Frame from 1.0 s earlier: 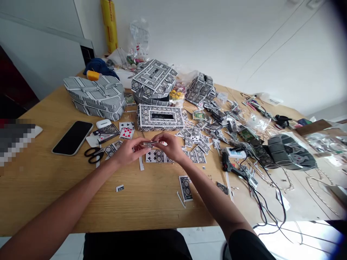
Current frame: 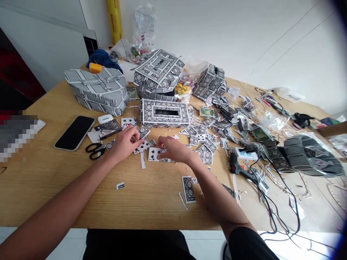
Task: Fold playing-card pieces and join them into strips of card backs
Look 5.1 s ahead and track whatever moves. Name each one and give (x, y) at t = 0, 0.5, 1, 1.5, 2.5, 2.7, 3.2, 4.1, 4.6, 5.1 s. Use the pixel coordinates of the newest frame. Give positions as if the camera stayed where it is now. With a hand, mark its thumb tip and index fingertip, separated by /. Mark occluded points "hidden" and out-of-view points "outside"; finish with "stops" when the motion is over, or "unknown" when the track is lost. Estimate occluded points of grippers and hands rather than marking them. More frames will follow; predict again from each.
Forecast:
long strip of joined card backs: (176, 156) (178, 153) (183, 149) (182, 150) (182, 151) (173, 148) (172, 147) (173, 149) (182, 155) (186, 151)
folded card-back piece: (144, 134) (146, 137) (146, 138) (145, 137) (146, 140) (143, 140) (142, 138) (143, 141) (146, 145) (143, 139)
left hand: (144, 139)/(136, 140) (146, 141)/(143, 137) (151, 145)/(147, 132) (152, 142)/(143, 135) (152, 143)/(147, 136) (150, 140)/(145, 133) (148, 148)/(146, 131) (150, 152)/(149, 136) (151, 154)/(152, 139) (148, 147)/(147, 132)
right hand: (159, 157)/(159, 149) (159, 145)/(160, 142) (158, 137)/(162, 140) (156, 139)/(161, 141) (153, 145)/(157, 143) (158, 156)/(157, 141) (158, 153)/(159, 141) (157, 155)/(156, 144) (156, 145)/(160, 148) (161, 142)/(162, 143)

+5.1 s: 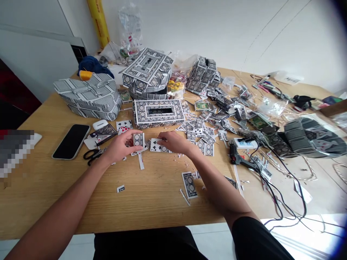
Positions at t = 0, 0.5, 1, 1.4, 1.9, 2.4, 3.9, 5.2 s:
folded card-back piece: (139, 140) (146, 140) (147, 142) (147, 145) (150, 138) (160, 136) (161, 130) (161, 130)
left hand: (144, 148)/(143, 133) (146, 148)/(146, 133) (150, 151)/(147, 136) (149, 156)/(146, 139) (141, 145)/(138, 138) (117, 133)/(115, 137) (130, 140)/(135, 142) (136, 139)/(136, 139)
right hand: (157, 142)/(158, 143) (144, 146)/(146, 137) (148, 149)/(145, 142) (149, 154)/(145, 145) (149, 145)/(150, 137) (157, 139)/(156, 132) (154, 151)/(156, 145) (201, 139)/(198, 135)

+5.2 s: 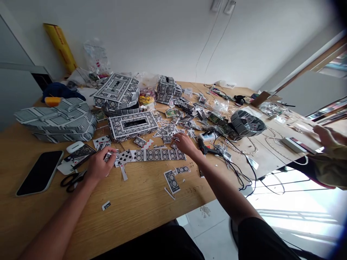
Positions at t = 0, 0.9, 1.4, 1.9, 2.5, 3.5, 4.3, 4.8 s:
folded card-back piece: (111, 152) (111, 154) (117, 155) (117, 157) (119, 156) (118, 155) (121, 164) (119, 167)
black-suit playing card: (122, 158) (122, 158) (127, 153) stops
left hand: (115, 153)/(115, 153) (117, 152)/(116, 157) (123, 156)/(122, 159) (125, 157)/(123, 158) (122, 155)/(121, 158) (122, 156)/(123, 161) (124, 155)/(123, 159) (125, 156)/(122, 161)
right hand: (174, 140)/(172, 137) (135, 150)/(140, 152) (124, 150)/(130, 148) (124, 152)/(128, 149) (123, 154)/(127, 148) (123, 154)/(129, 148) (124, 152)/(130, 150) (125, 151)/(126, 148)

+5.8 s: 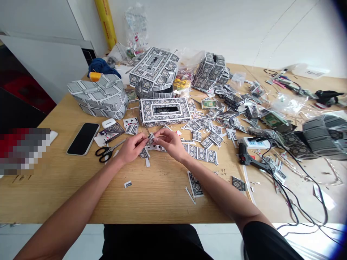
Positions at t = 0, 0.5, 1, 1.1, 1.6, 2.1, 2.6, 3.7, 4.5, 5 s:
folded card-back piece: (144, 153) (144, 153) (141, 142) (142, 141) (141, 141) (140, 141) (143, 146) (143, 149) (143, 149) (144, 146)
black-suit playing card: (152, 137) (154, 138) (155, 138) (156, 137) (155, 137) (155, 136) (156, 136) (149, 139) (153, 134) (160, 132)
left hand: (149, 140)/(148, 144) (152, 144)/(149, 147) (152, 142)/(149, 137) (152, 142)/(149, 137) (150, 141)/(148, 140) (148, 142)/(147, 140) (149, 152)/(148, 141) (143, 135)/(135, 148) (144, 134)/(144, 141) (150, 152)/(144, 143)
right hand: (153, 140)/(156, 137) (151, 140)/(155, 135) (155, 137)/(156, 135) (155, 138)/(155, 135) (153, 139)/(154, 135) (153, 140)/(155, 132) (155, 137)/(158, 131) (151, 145)/(153, 136) (160, 133)/(162, 128) (162, 133)/(161, 130)

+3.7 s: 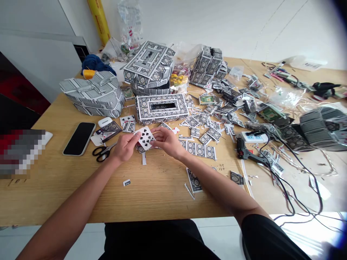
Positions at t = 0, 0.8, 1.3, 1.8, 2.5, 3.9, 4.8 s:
folded card-back piece: (140, 148) (140, 148) (141, 144) (138, 137) (137, 136) (148, 142) (149, 141)
black-suit playing card: (146, 137) (150, 132) (157, 129) (153, 138) (147, 142) (150, 136) (148, 135)
left hand: (140, 133)/(133, 146) (141, 132)/(141, 139) (148, 150)/(142, 141) (147, 140)/(136, 135) (146, 138)/(137, 137) (150, 141)/(143, 141) (150, 141)/(141, 140)
right hand: (149, 143)/(150, 133) (157, 130)/(160, 125) (159, 130)/(159, 127) (154, 135)/(154, 135) (150, 145)/(147, 139) (149, 143)/(152, 134) (149, 141)/(154, 138)

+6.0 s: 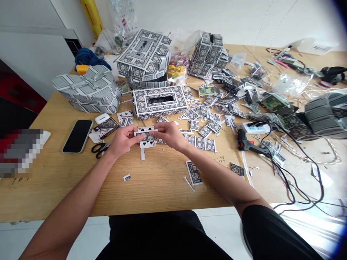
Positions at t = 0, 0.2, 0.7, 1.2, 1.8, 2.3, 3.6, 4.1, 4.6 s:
left hand: (148, 137)/(137, 138) (148, 137)/(138, 138) (148, 138)/(137, 138) (147, 137)/(138, 137) (145, 133)/(141, 132) (146, 134)/(142, 133) (143, 131)/(143, 132) (145, 132)/(140, 128) (148, 136)/(144, 131)
right hand: (147, 134)/(153, 135) (148, 135)/(152, 133) (147, 135)/(151, 134) (147, 135)/(150, 133) (148, 135)/(152, 132) (148, 134)/(151, 132) (151, 134)/(148, 133) (151, 135)/(147, 130) (146, 135)/(152, 141)

